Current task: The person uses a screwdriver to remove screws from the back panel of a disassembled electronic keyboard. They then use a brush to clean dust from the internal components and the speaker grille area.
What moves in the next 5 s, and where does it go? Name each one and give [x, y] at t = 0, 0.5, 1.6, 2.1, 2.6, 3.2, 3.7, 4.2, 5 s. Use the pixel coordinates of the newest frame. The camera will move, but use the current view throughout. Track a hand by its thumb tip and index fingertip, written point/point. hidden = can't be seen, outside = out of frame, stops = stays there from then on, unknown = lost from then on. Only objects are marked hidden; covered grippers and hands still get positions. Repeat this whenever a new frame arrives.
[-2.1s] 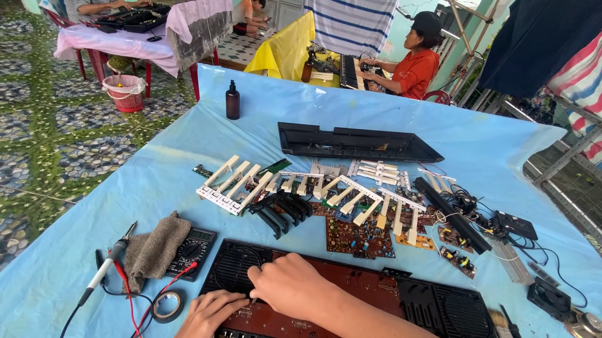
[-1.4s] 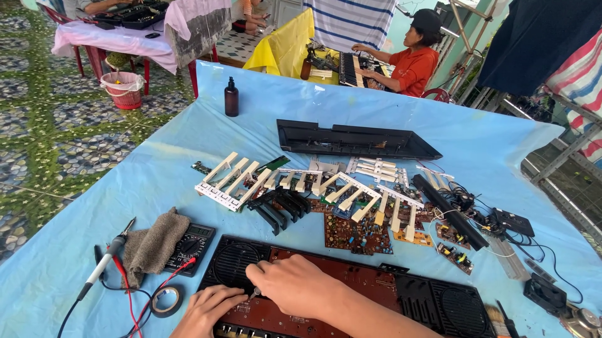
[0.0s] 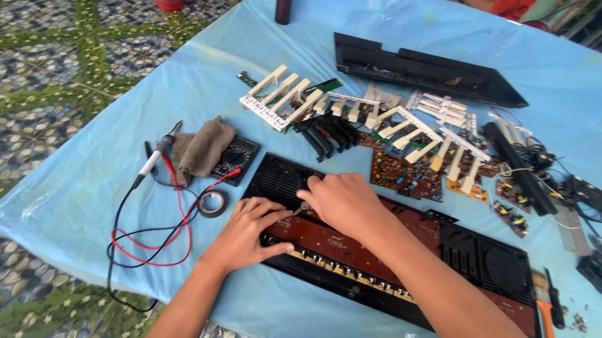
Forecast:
small clear-handled screwdriver: [303, 207] [307, 212] [296, 213] [304, 208] [320, 192] [317, 202] [301, 205] [292, 204] [291, 201]
left hand: [294, 248]/[290, 216] [291, 229]/[295, 214] [286, 217]/[288, 215] [289, 217]/[290, 215] [280, 206]/[280, 209] [285, 214]/[283, 216] [278, 214]/[284, 214] stops
right hand: [304, 198]/[317, 193] [308, 217]/[318, 211] [296, 217]/[306, 205] [325, 212]/[319, 208] [334, 197]/[330, 190] [332, 206]/[326, 197] [311, 207]/[308, 199] [300, 204]/[299, 202] [300, 199]/[300, 198]

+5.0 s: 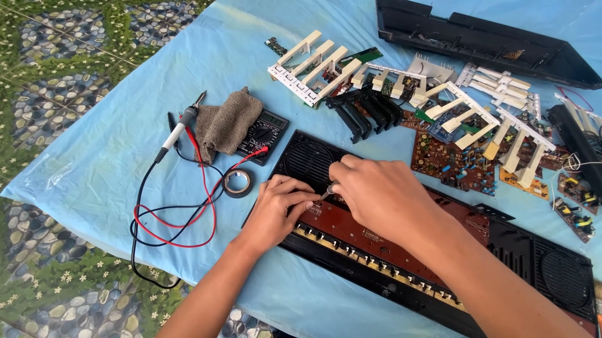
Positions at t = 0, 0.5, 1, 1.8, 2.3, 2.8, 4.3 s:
left hand: [314, 202]/[320, 201] [313, 201]/[320, 201] [311, 201]/[315, 201] [314, 203]/[315, 198] [314, 201]/[317, 201] [312, 200]/[315, 197] [256, 177]/[269, 181]
right hand: [341, 189]/[341, 188] [344, 185]/[342, 183] [321, 191]/[325, 186] [320, 192]/[333, 182] [323, 201]/[328, 180] [320, 193]/[340, 186] [332, 195]/[348, 188]

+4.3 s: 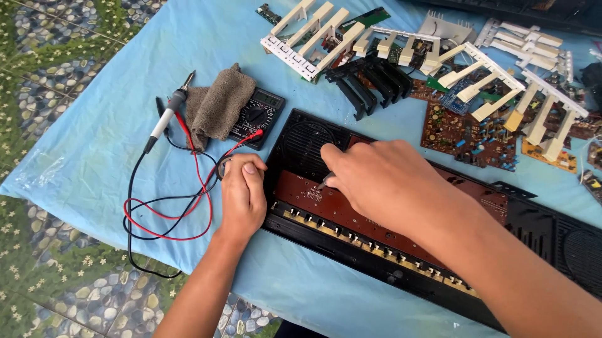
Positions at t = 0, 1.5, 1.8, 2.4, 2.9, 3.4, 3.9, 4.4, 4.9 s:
small clear-handled screwdriver: [326, 180] hidden outside outside outside outside outside outside outside
left hand: [248, 165]/[264, 167] [314, 179]/[317, 176] outside outside outside outside outside outside outside
right hand: [331, 181]/[348, 173] outside outside outside outside outside outside outside outside

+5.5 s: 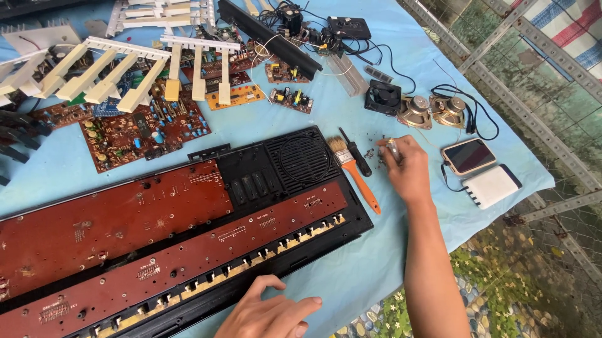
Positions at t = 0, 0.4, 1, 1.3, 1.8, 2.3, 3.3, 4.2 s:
small clear-handled screwdriver: [393, 150] [377, 154] [379, 151] [379, 151] [395, 153] [394, 157] [407, 131] [339, 158]
left hand: [312, 321]/[321, 296] [313, 321]/[322, 298] [314, 324]/[318, 301] [309, 333]/[315, 306] [295, 310]/[294, 270] [277, 290]/[248, 222] [293, 315]/[294, 261] [272, 297]/[275, 256]
right hand: [383, 148]/[377, 144] [369, 158]/[367, 153] [371, 154]/[370, 152] [368, 151]/[377, 158] [386, 143]/[402, 171] [388, 150]/[381, 145] [395, 130]/[394, 138] [333, 161]/[332, 157]

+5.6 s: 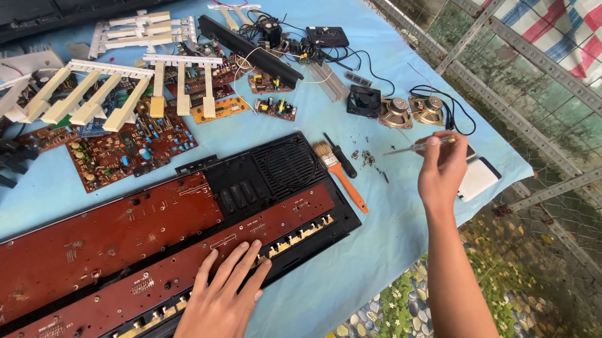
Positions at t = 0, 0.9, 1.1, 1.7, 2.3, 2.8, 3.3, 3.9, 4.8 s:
small clear-handled screwdriver: [423, 145] [393, 154] [399, 165] [399, 151] [398, 153] [406, 151] [395, 160] [395, 155] [376, 155]
right hand: [435, 137]/[435, 137] [384, 161]/[382, 158] [388, 175]/[397, 177] [389, 159]/[390, 162] [390, 164]/[394, 167] [394, 159]/[398, 166] [378, 167]/[388, 172] [382, 160]/[400, 170] [379, 160]/[365, 155]

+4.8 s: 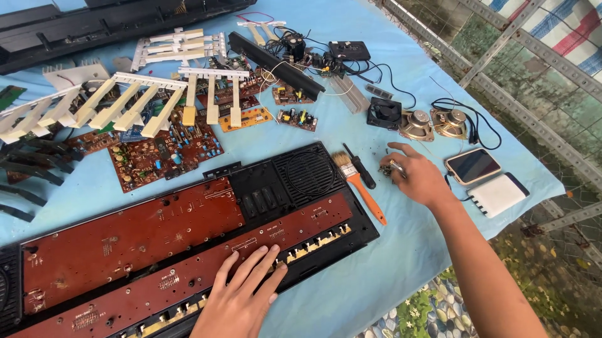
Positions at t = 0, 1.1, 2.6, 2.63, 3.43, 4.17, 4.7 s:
small clear-handled screwdriver: [395, 166] [406, 150] [413, 159] [412, 159] [414, 177] [424, 185] [428, 186]
left hand: [277, 299]/[286, 266] [278, 302]/[286, 265] [281, 301]/[279, 262] [281, 301]/[272, 255] [270, 309]/[243, 236] [266, 307]/[246, 239] [266, 312]/[245, 237]
right hand: [398, 171]/[384, 166] [409, 156]/[394, 140] [396, 154]/[420, 179] [396, 156]/[414, 173] [400, 172]/[412, 187] [411, 182]/[422, 187] [424, 187]/[424, 181]

